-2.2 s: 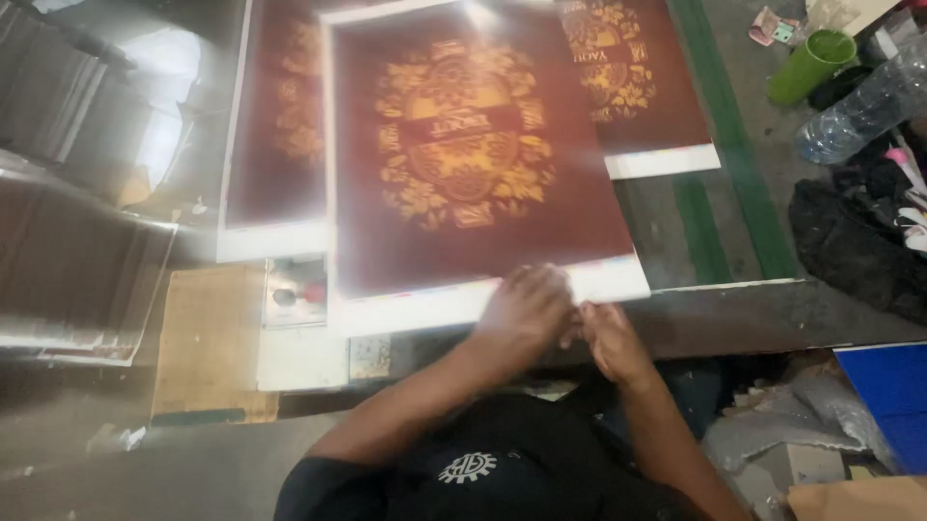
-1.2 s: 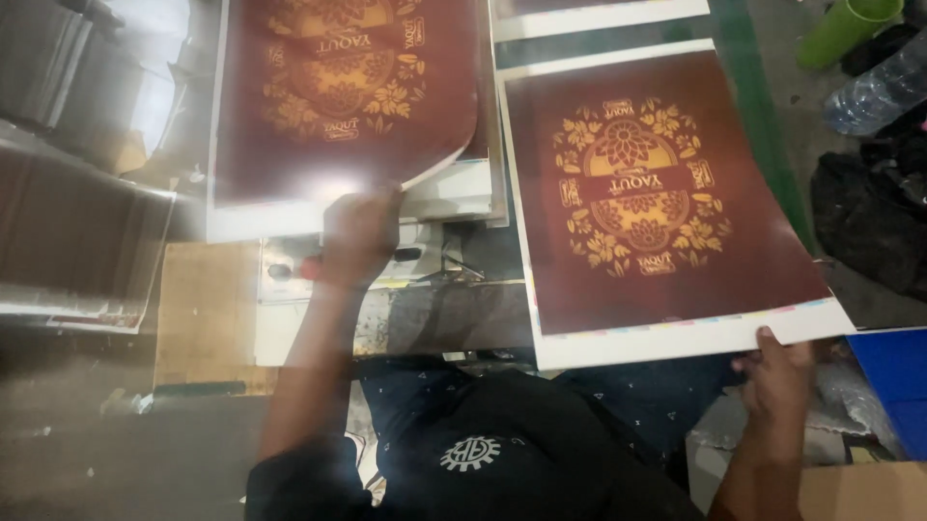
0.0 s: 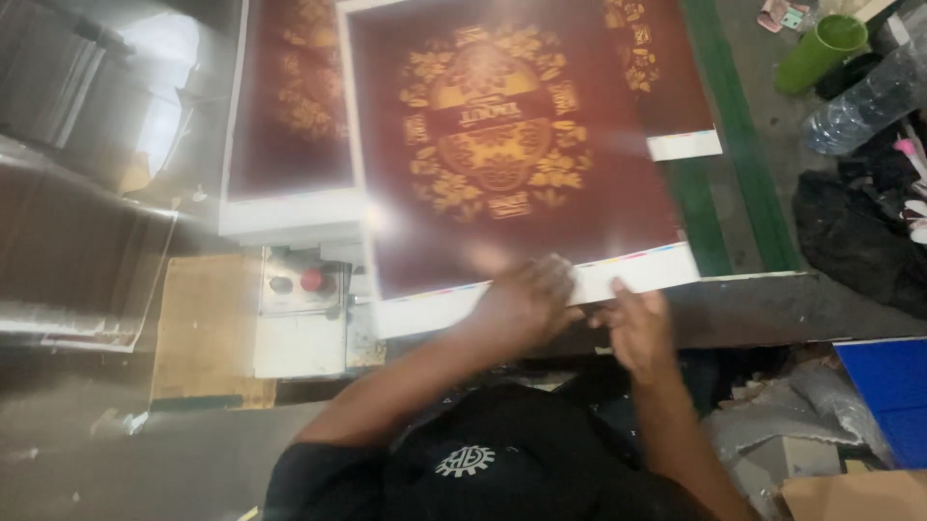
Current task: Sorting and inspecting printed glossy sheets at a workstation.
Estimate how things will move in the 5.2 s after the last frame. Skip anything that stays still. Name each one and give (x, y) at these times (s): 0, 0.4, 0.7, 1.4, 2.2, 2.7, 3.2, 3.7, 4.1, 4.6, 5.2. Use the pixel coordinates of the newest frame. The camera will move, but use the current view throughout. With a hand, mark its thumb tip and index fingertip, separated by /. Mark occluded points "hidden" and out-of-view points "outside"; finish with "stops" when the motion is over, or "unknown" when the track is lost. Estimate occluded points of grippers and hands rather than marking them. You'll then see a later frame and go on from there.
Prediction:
maroon and gold printed sheet: (500, 145) (616, 177) (646, 214) (614, 139) (587, 32) (587, 32) (587, 32) hidden hidden hidden hidden
maroon and gold printed sheet: (297, 80) (297, 80) (297, 80) (378, 112) (531, 163) (642, 211) (617, 181) (619, 112) stops
maroon and gold printed sheet: hidden hidden hidden hidden (336, 81) (336, 81) (361, 92) (342, 75) (433, 112) (563, 165) (619, 213)
maroon and gold printed sheet: hidden hidden hidden hidden hidden hidden hidden hidden (254, 99) (254, 99) (344, 91)
left hand: (576, 315)/(568, 280) (422, 227)/(400, 169) (409, 215)/(391, 185) (426, 238)/(423, 225) (497, 251)/(494, 226) (405, 230)/(392, 181) (390, 201)/(392, 204) (371, 179)/(376, 178) (501, 268)/(520, 249) (453, 239)/(440, 224) (372, 210)/(377, 208)
right hand: (618, 281)/(618, 262) (733, 314)/(740, 298) (760, 347)/(768, 330) (707, 248)/(710, 239) (660, 296)/(663, 280) (750, 345)/(755, 329) (709, 301)/(713, 289) (694, 286)/(697, 270) (598, 289)/(589, 264) (689, 294)/(696, 277) (728, 332)/(736, 314)

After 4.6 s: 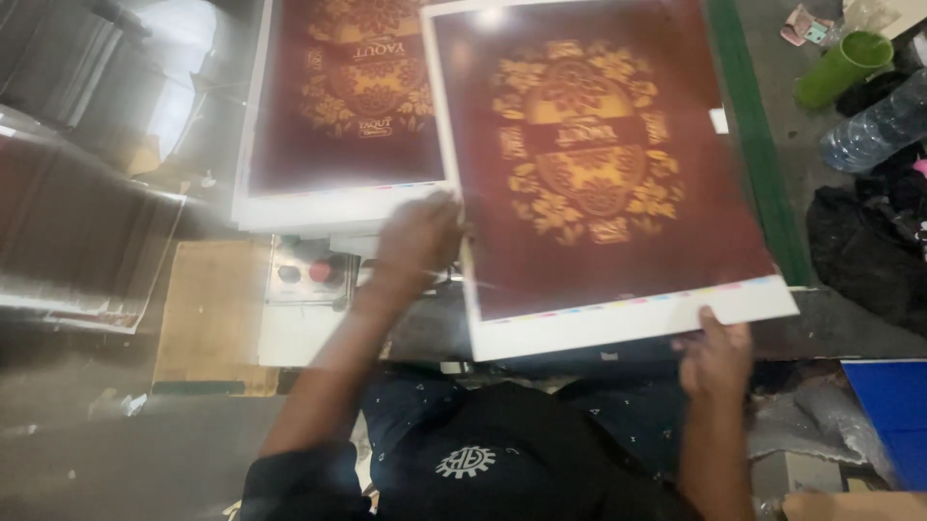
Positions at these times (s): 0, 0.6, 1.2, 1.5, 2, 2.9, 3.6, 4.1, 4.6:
maroon and gold printed sheet: (591, 159) (643, 211) (630, 109) (630, 109) hidden hidden hidden hidden hidden
maroon and gold printed sheet: (362, 72) (374, 85) (381, 96) (483, 140) (778, 237) (643, 186) (622, 33) stops
maroon and gold printed sheet: hidden hidden hidden (295, 83) (295, 83) (388, 108) (487, 183) (604, 225) (661, 250)
left hand: (470, 237)/(458, 222) (392, 203)/(397, 202) (418, 217)/(420, 204) (555, 311)/(564, 283) (538, 241)/(532, 196) (397, 228)/(405, 219) (546, 374)/(549, 345) (419, 208)/(397, 167) (419, 206)/(394, 170)
right hand: (704, 308)/(712, 291) (742, 350)/(752, 332) (710, 285)/(725, 274) (595, 308)/(587, 286) (895, 432)/(906, 413) (723, 301)/(724, 290) (566, 339)/(558, 328) (722, 364)/(738, 341) (764, 391)/(781, 369)

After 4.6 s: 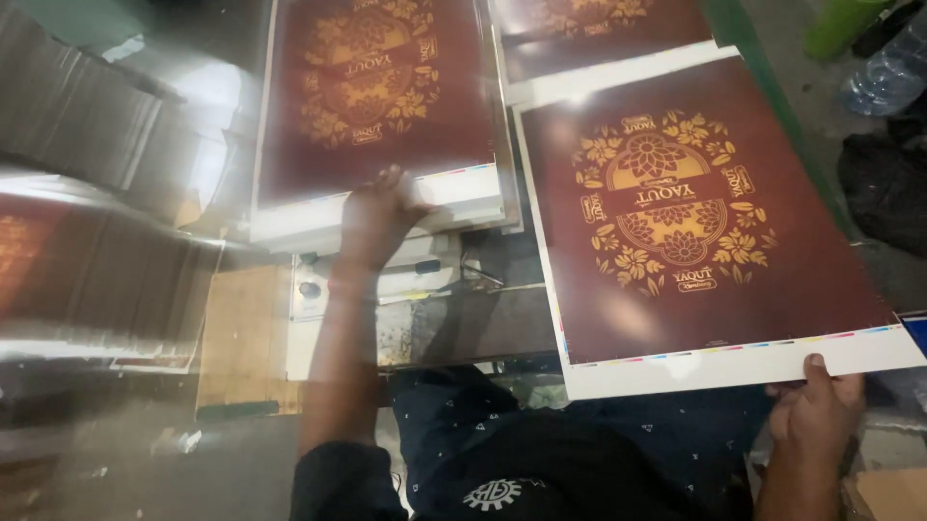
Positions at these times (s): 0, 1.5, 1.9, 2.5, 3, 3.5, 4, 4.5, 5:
maroon and gold printed sheet: (678, 217) (595, 15) (595, 15) (595, 15) hidden hidden hidden hidden hidden
maroon and gold printed sheet: (371, 80) (572, 175) (666, 190) (650, 186) (595, 31) (595, 31) (595, 31) (595, 31) hidden
maroon and gold printed sheet: hidden (362, 81) (362, 81) (360, 75) (428, 146) (532, 170) (661, 209) (658, 209) (639, 140)
maroon and gold printed sheet: hidden hidden hidden hidden (308, 92) (308, 92) (308, 92) (364, 82) (387, 147)
left hand: (432, 208)/(404, 176) (481, 244)/(482, 229) (418, 212)/(393, 160) (372, 166)/(373, 170) (489, 280)/(487, 268) (522, 292)/(519, 265) (410, 212)/(392, 174) (373, 177)/(374, 189) (468, 265)/(461, 252)
right hand: (809, 353)/(824, 329) (731, 305)/(742, 278) (813, 334)/(818, 316) (779, 297)/(782, 281) (714, 278)/(725, 256) (678, 299)/(680, 287) (801, 348)/(801, 340) (780, 335)/(783, 318) (745, 258)/(753, 242)

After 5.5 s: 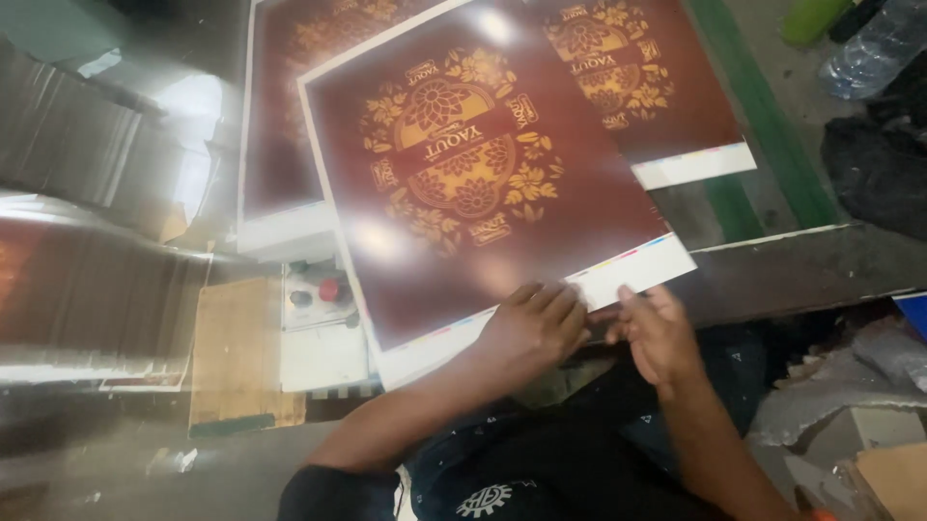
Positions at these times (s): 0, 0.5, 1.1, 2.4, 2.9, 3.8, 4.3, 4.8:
maroon and gold printed sheet: (466, 166) (617, 183) (646, 206) (655, 55) (655, 55) hidden hidden hidden
maroon and gold printed sheet: (287, 101) (287, 101) (344, 97) (531, 191) (651, 216) (562, 53) stops
maroon and gold printed sheet: hidden hidden hidden (321, 104) (321, 104) (380, 158) (459, 191) (605, 202)
left hand: (578, 328)/(572, 301) (409, 217)/(384, 175) (367, 181)/(367, 189) (465, 245)/(455, 241) (403, 219)/(387, 193) (466, 279)/(453, 271) (581, 347)/(563, 331) (418, 226)/(395, 184)
right hand: (627, 296)/(617, 275) (780, 320)/(782, 303) (795, 332)/(794, 317) (714, 306)/(710, 293) (811, 348)/(808, 344) (747, 268)/(758, 246) (613, 314)/(606, 305) (772, 327)/(776, 305)

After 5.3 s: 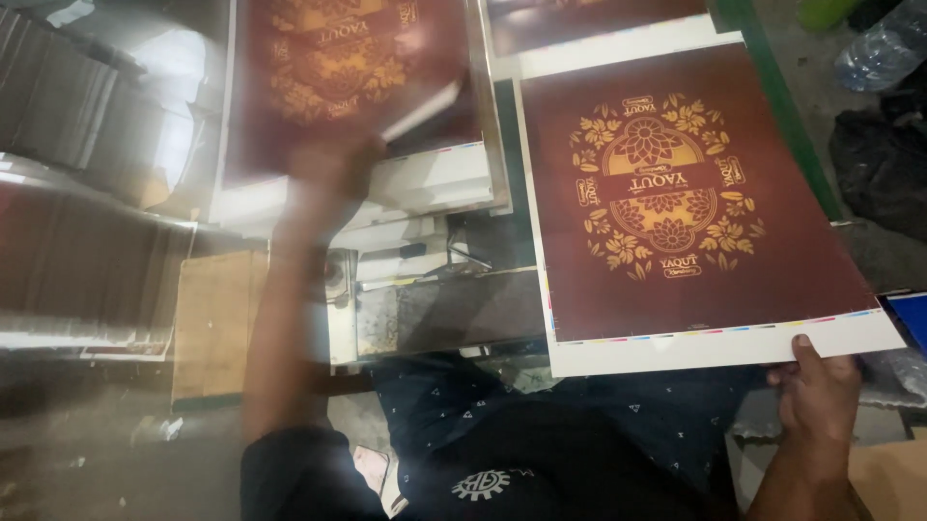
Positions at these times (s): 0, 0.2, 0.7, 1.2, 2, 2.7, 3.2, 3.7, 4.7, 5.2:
maroon and gold printed sheet: (669, 200) (648, 191) (577, 0) (577, 0) (577, 0) (577, 0) hidden hidden hidden hidden
maroon and gold printed sheet: (345, 58) (340, 61) (360, 107) (458, 148) (657, 182) (609, 162) (552, 64) (552, 64) (552, 64) hidden
maroon and gold printed sheet: hidden hidden hidden (265, 72) (265, 72) (358, 94) (379, 135) (482, 154) (627, 189) (620, 125)
maroon and gold printed sheet: hidden hidden hidden hidden hidden hidden (183, 105) (183, 105) (334, 85) (373, 124)
left hand: (374, 153)/(375, 157) (377, 159)/(375, 170) (440, 227)/(435, 221) (582, 319)/(565, 303) (405, 197)/(384, 149) (395, 203)/(396, 211) (473, 268)/(465, 257) (498, 281)/(494, 264) (376, 196)/(379, 191) (442, 256)/(437, 245)
right hand: (797, 338)/(804, 322) (782, 323)/(789, 310) (744, 235)/(751, 224) (601, 299)/(586, 293) (792, 325)/(792, 315) (739, 274)/(740, 265) (663, 267)/(667, 246) (647, 275)/(647, 259) (763, 323)/(767, 307) (733, 261)/(740, 245)

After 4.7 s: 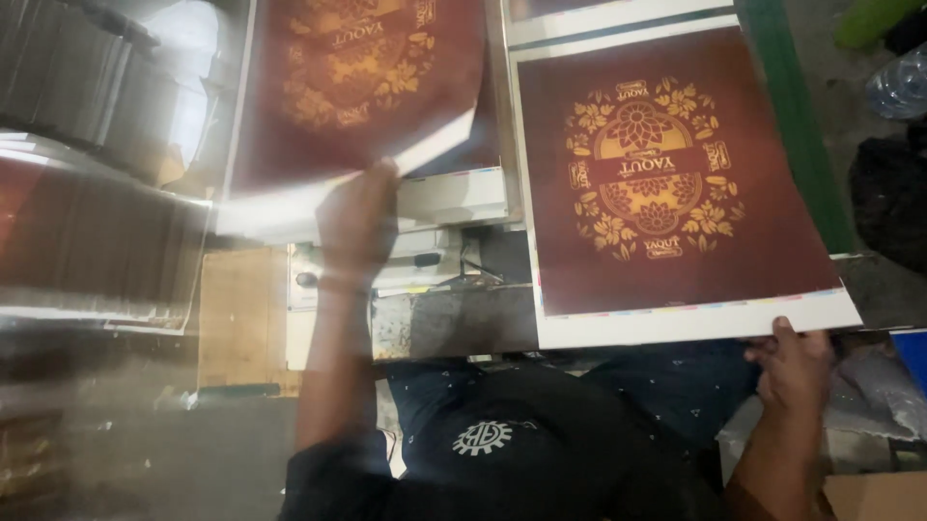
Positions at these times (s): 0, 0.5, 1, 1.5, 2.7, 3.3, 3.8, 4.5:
maroon and gold printed sheet: (655, 177) (654, 108) (654, 108) hidden hidden hidden hidden hidden
maroon and gold printed sheet: (359, 61) (403, 108) (508, 128) (650, 149) (693, 4) (693, 4) (693, 4) hidden
maroon and gold printed sheet: hidden hidden (290, 73) (290, 73) (405, 107) (517, 140) (675, 175) (649, 153)
maroon and gold printed sheet: hidden hidden hidden hidden hidden (298, 64) (298, 64) (377, 102)
left hand: (393, 175)/(396, 170) (459, 239)/(455, 228) (580, 297)/(573, 278) (436, 214)/(416, 163) (471, 249)/(467, 236) (538, 259)/(532, 243) (441, 206)/(422, 160) (429, 221)/(431, 208)
right hand: (781, 317)/(786, 300) (755, 252)/(764, 236) (621, 276)/(614, 270) (777, 300)/(780, 288) (739, 249)/(749, 236) (665, 269)/(663, 259) (793, 319)/(802, 302) (759, 271)/(767, 256)

